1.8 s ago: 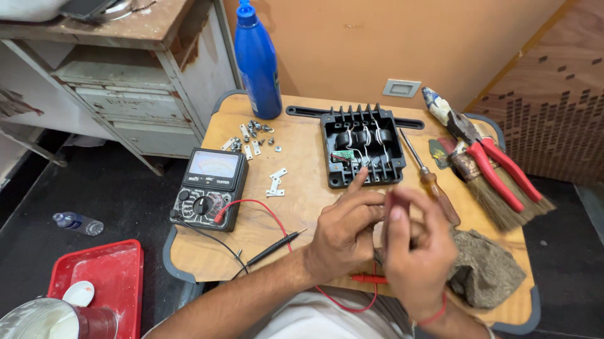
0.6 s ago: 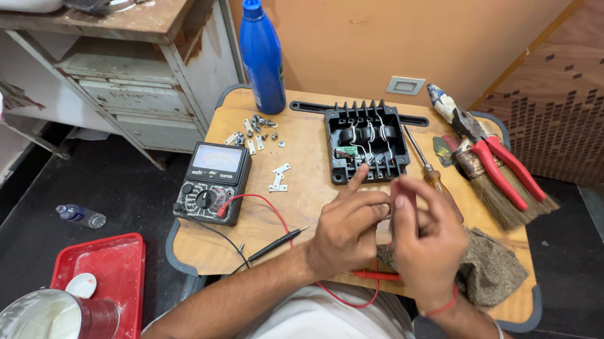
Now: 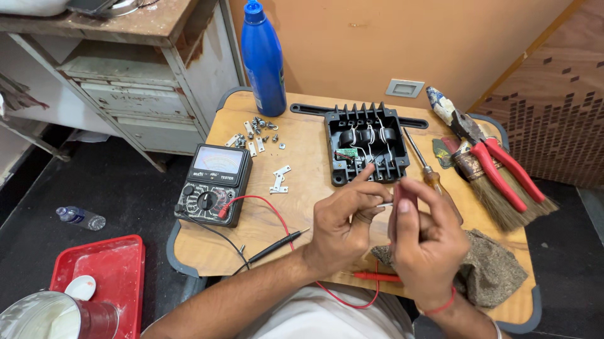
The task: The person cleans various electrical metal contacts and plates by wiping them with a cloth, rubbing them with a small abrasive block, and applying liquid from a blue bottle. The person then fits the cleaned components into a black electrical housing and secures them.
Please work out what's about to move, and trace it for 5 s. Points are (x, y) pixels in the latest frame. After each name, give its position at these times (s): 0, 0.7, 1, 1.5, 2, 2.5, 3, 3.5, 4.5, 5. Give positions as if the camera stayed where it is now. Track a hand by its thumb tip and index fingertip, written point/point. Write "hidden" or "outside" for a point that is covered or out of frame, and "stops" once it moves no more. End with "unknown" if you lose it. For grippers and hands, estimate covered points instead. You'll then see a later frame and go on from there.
small flat metal contact plate: (384, 205) (391, 223) (397, 216) (414, 200) (404, 208) (399, 203) (395, 198) (400, 206) (396, 200) (394, 197)
dark red abrasive block: (403, 198) (406, 184) (406, 196) (428, 183) (430, 181) (406, 201) (409, 189) (424, 179) (412, 191) (412, 187)
left hand: (376, 203)/(380, 204) (379, 223)/(383, 221) (382, 214)/(386, 214) (397, 207)/(400, 209) (396, 216)/(404, 214) (388, 206)/(394, 211) (388, 201)/(395, 203) (392, 213)/(399, 213) (392, 206)/(399, 208) (389, 204)/(398, 205)
right hand: (403, 202)/(406, 181) (407, 185)/(408, 167) (431, 204)/(409, 213) (429, 201)/(422, 202) (424, 190)/(421, 172) (400, 207)/(397, 186) (411, 190)/(406, 173) (416, 184)/(415, 166) (404, 198)/(402, 180) (405, 196)/(404, 175)

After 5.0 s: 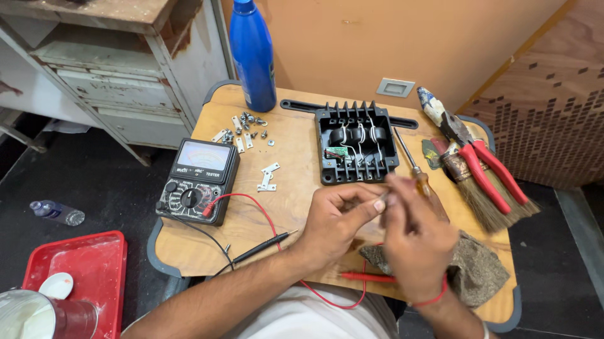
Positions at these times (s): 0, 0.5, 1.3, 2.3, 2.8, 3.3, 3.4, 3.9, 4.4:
small flat metal contact plate: (384, 198) (397, 200) (383, 198) (390, 192) (382, 201) (390, 202) (388, 200) (389, 204) (396, 200)
dark red abrasive block: (403, 187) (399, 190) (392, 193) (414, 175) (402, 185) (426, 179) (412, 188) (410, 191) (420, 185)
left hand: (379, 205)/(388, 206) (384, 209)/(394, 208) (372, 187)/(376, 197) (375, 198)/(379, 203) (378, 204)/(379, 206) (379, 209)/(380, 215) (382, 207)/(383, 214) (382, 212)/(383, 219) (388, 211)/(383, 209)
right hand: (395, 197)/(395, 175) (416, 167)/(408, 157) (399, 207)/(393, 212) (412, 188)/(405, 187) (392, 195)/(390, 175) (412, 190)/(417, 169) (400, 199)/(402, 180) (399, 203)/(401, 184) (433, 199)/(411, 202)

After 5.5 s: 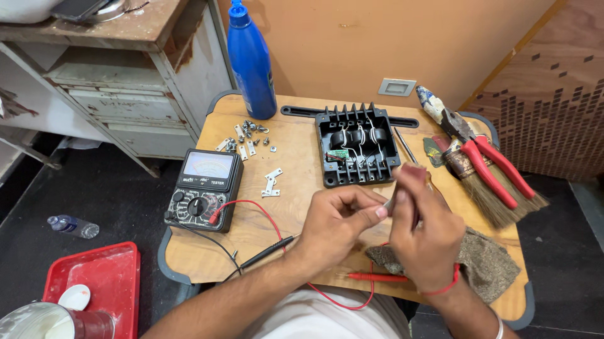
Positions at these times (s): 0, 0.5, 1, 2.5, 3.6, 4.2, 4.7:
small flat metal contact plate: (388, 205) (383, 201) hidden (396, 202) hidden hidden (375, 216)
dark red abrasive block: (413, 176) (405, 182) (403, 185) (435, 174) (396, 208) (396, 201) (401, 195)
left hand: (381, 212)/(383, 210) (380, 209)/(381, 207) (380, 204)/(383, 206) (382, 214)/(379, 207) (374, 217)/(374, 211) (364, 215)/(369, 209) (361, 212)/(370, 210)
right hand: (405, 191)/(402, 173) (394, 193)/(391, 174) (391, 198)/(391, 179) (438, 192)/(427, 182) (392, 215)/(403, 189) (392, 208)/(404, 182) (398, 205)/(410, 177)

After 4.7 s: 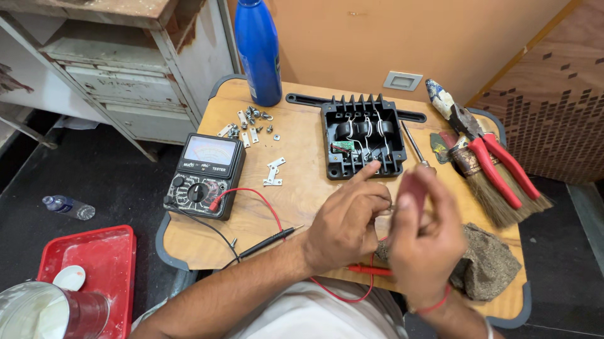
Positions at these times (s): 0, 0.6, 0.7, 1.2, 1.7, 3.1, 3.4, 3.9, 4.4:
small flat metal contact plate: (386, 212) (388, 205) (382, 196) (380, 177) hidden hidden hidden hidden (394, 208)
dark red abrasive block: (412, 191) (468, 153) (468, 141) (434, 152) stops
grey-brown cloth rag: (484, 262) (484, 262) (484, 262) (429, 259) (420, 231) (425, 249) (422, 250) (408, 246) (419, 239)
left hand: (371, 207)/(382, 205) (368, 196)/(369, 198) (364, 190)/(365, 194) (362, 177)/(365, 180) (398, 224)/(404, 210) (416, 222)/(421, 205) (405, 214)/(402, 202) (390, 205)/(398, 196) (391, 196)/(387, 200)
right hand: (409, 201)/(422, 173) (468, 162)/(476, 136) (464, 145)/(466, 122) (442, 267)/(437, 238) (418, 221)/(406, 199) (425, 213)/(402, 213) (406, 219)/(403, 216) (414, 220)/(402, 204) (420, 209)/(418, 221)

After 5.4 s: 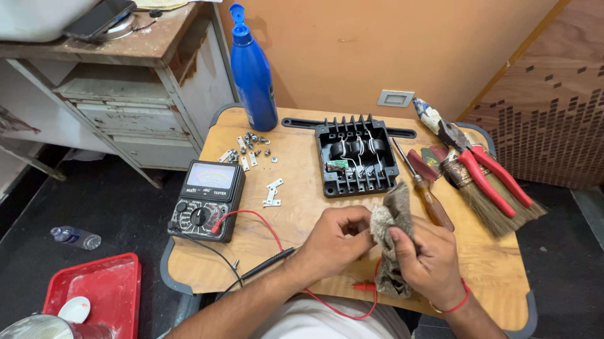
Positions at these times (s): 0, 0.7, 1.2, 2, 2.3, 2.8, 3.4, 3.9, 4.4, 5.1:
small flat metal contact plate: hidden hidden hidden (371, 209) (365, 220) (356, 237) (278, 176) (303, 183) (343, 203) (353, 204)
grey-brown cloth rag: (393, 238) (403, 260) (398, 249) (415, 225) (404, 238) (417, 243) stops
blue flip-top bottle: (253, 80) (253, 80) (253, 80) (253, 80) (253, 80) (253, 80) (251, 77) (356, 91) (428, 201) (425, 196)
left hand: (381, 233)/(379, 236) (394, 244)/(394, 239) (382, 240)/(392, 240) (359, 215)/(364, 201) (351, 219)/(356, 204) (341, 239)/(341, 232) (272, 187)/(270, 180) (292, 194)/(296, 190) (325, 205)/(337, 209) (339, 202)/(340, 211)
right hand: (392, 230)/(396, 238) (407, 239)/(405, 234) (397, 254)/(417, 245) (425, 231)/(429, 209) (404, 257)/(407, 219) (358, 244)/(367, 245) (238, 98)/(253, 41) (330, 135)/(351, 35) (420, 223)/(411, 163) (422, 219)/(397, 168)

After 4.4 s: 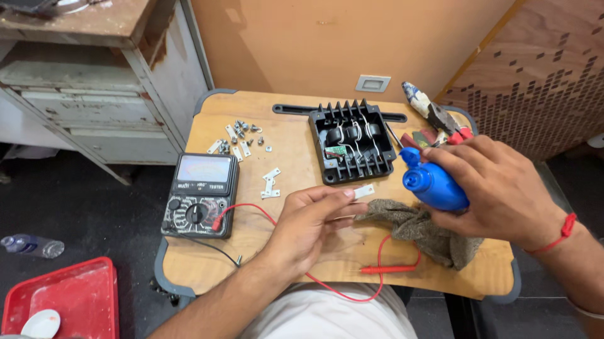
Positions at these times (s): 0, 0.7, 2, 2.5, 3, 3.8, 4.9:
small flat metal contact plate: (362, 191) (377, 192) (365, 194) (365, 194) (364, 194) (365, 195) hidden
blue flip-top bottle: (442, 186) (436, 182) (436, 178) (435, 177) (435, 177) (433, 174) (450, 144)
left hand: (344, 194)/(355, 197) (363, 190)/(362, 199) (363, 198)/(356, 195) (363, 201)/(357, 195) (362, 201)/(356, 195) (364, 201)/(357, 196) (308, 143)/(306, 137)
right hand: (435, 207)/(431, 150) (435, 204)/(414, 155) (434, 203)/(398, 151) (442, 202)/(402, 151) (438, 202)/(398, 150) (443, 196)/(396, 148) (420, 177)/(443, 102)

